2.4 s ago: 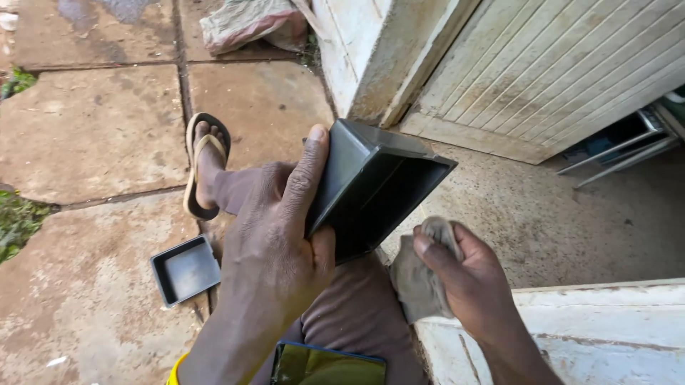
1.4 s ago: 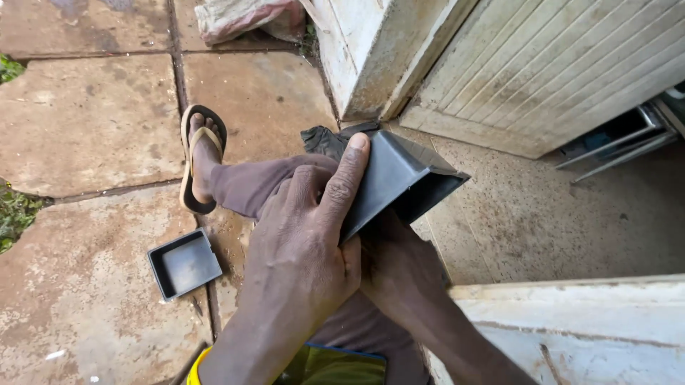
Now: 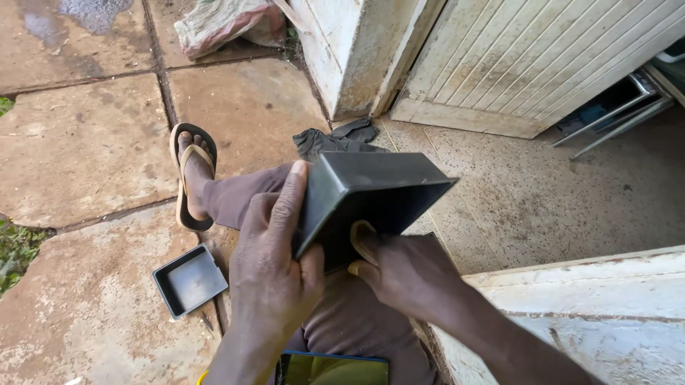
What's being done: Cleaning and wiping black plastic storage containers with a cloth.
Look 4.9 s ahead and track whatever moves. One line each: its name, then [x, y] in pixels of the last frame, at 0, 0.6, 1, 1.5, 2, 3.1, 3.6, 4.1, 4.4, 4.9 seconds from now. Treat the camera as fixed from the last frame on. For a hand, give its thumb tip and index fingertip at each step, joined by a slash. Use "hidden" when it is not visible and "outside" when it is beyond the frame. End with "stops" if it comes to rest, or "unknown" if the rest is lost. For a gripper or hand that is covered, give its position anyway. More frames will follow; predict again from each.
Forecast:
black plastic container: [369, 203] [335, 197] [287, 198] [275, 215] [277, 228] [340, 221] [286, 213] [300, 165] [286, 231] [301, 204]
beige wiping cloth: [364, 241] [385, 281] [371, 227] [356, 242] [317, 175] [407, 150] [336, 178] [326, 201] [313, 162] [363, 187]
left hand: [300, 241]/[294, 160] [283, 218]/[271, 189] [246, 209]/[242, 186] [265, 228]/[264, 216] [265, 233]/[265, 214] [293, 229]/[302, 233] [220, 219]/[254, 189] [211, 213]/[245, 191] [212, 203]/[249, 184] [226, 206]/[258, 175]
right hand: [353, 272]/[354, 235] [314, 314]/[324, 291] [382, 268]/[375, 230] [359, 298]/[350, 225] [296, 176]/[303, 114] [413, 116]/[394, 99] [342, 162]/[352, 123] [271, 321]/[243, 249] [240, 221]/[255, 129] [365, 188]/[360, 152]

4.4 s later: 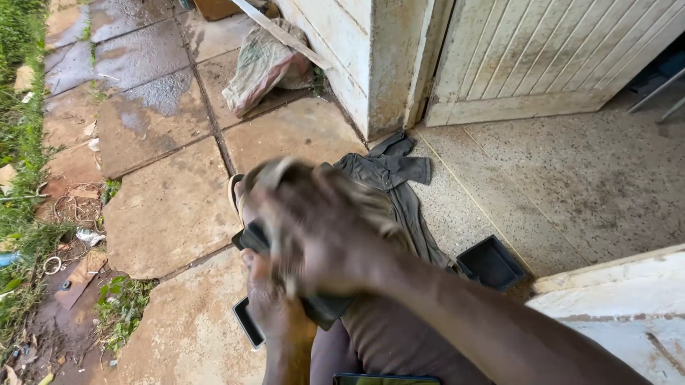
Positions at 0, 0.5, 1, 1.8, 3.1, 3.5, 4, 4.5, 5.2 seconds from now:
black plastic container: [310, 273] [318, 246] [321, 245] [294, 222] [330, 234] [325, 225] [321, 219] [310, 224] [314, 213]
beige wiping cloth: [316, 209] [375, 219] [454, 235] [332, 270] [370, 280] [348, 285] [334, 278] [330, 268] [320, 257]
left hand: [240, 260]/[274, 235] [250, 261]/[277, 227] [244, 253]/[269, 214] [272, 246]/[322, 218] [272, 254]/[259, 218] [276, 248]/[285, 214] [279, 252]/[312, 226] [279, 256]/[305, 229] [281, 253]/[314, 222]
right hand: [258, 275]/[262, 192] [374, 220]/[369, 185] [500, 258]/[459, 236] [320, 283]/[323, 258] [379, 318]/[370, 291] [372, 329]/[342, 291] [352, 306]/[323, 259] [358, 298]/[325, 257] [353, 304]/[331, 244]

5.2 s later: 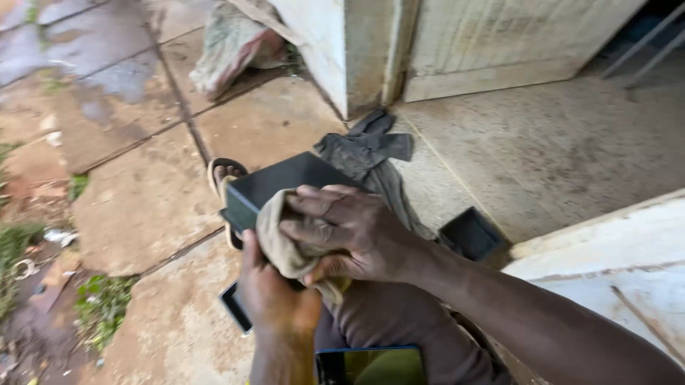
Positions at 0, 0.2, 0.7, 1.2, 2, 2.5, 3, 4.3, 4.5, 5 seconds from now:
black plastic container: [284, 192] [289, 219] [283, 222] [287, 195] [286, 208] [280, 206] [283, 204] [269, 205] [269, 200] [273, 205]
beige wiping cloth: [287, 237] [350, 198] [354, 220] [348, 212] [313, 220] [327, 215] [330, 205] [298, 226] [286, 226] [334, 183]
left hand: [249, 235]/[284, 202] [241, 236]/[265, 205] [234, 237]/[261, 202] [280, 237]/[292, 227] [281, 239]/[293, 239] [284, 240]/[301, 230] [287, 239]/[297, 229] [231, 228]/[271, 220] [243, 229]/[271, 218] [250, 229]/[273, 222]
right hand: [323, 284]/[298, 223] [378, 203]/[368, 195] [352, 259]/[346, 224] [338, 251]/[338, 203] [304, 251]/[312, 199] [320, 240]/[315, 199] [319, 237]/[314, 189] [296, 256]/[288, 212] [279, 252]/[274, 222] [358, 171]/[348, 166]

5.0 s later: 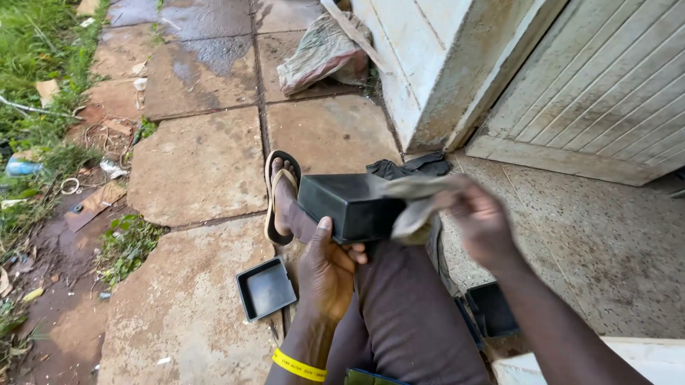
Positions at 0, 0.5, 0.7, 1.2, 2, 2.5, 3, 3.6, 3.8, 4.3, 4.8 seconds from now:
black plastic container: [351, 206] [360, 196] [352, 198] [347, 200] [366, 217] [366, 224] [375, 206] [345, 259] [358, 245] [372, 248] [351, 242]
beige wiping cloth: [417, 203] [398, 253] [401, 259] [404, 249] [415, 224] [439, 232] [380, 235] [363, 208] [393, 198] [481, 248] [495, 221]
left hand: [325, 222]/[344, 222] [375, 243]/[381, 244] [378, 243]/[382, 236] [379, 248]/[386, 245] [352, 256]/[371, 249] [334, 256]/[357, 246] [303, 253]/[331, 243] [301, 226]/[324, 231] [320, 227]/[324, 228] [320, 259]/[321, 224] [347, 307]/[296, 257]
right hand: [447, 199]/[436, 192] [393, 276]/[395, 256] [405, 264]/[403, 247] [412, 260]/[410, 258] [431, 231]/[422, 229] [452, 210]/[439, 205] [407, 274]/[377, 223] [357, 247]/[370, 198] [396, 229]/[404, 195] [548, 256]/[507, 241] [531, 238]/[493, 198]

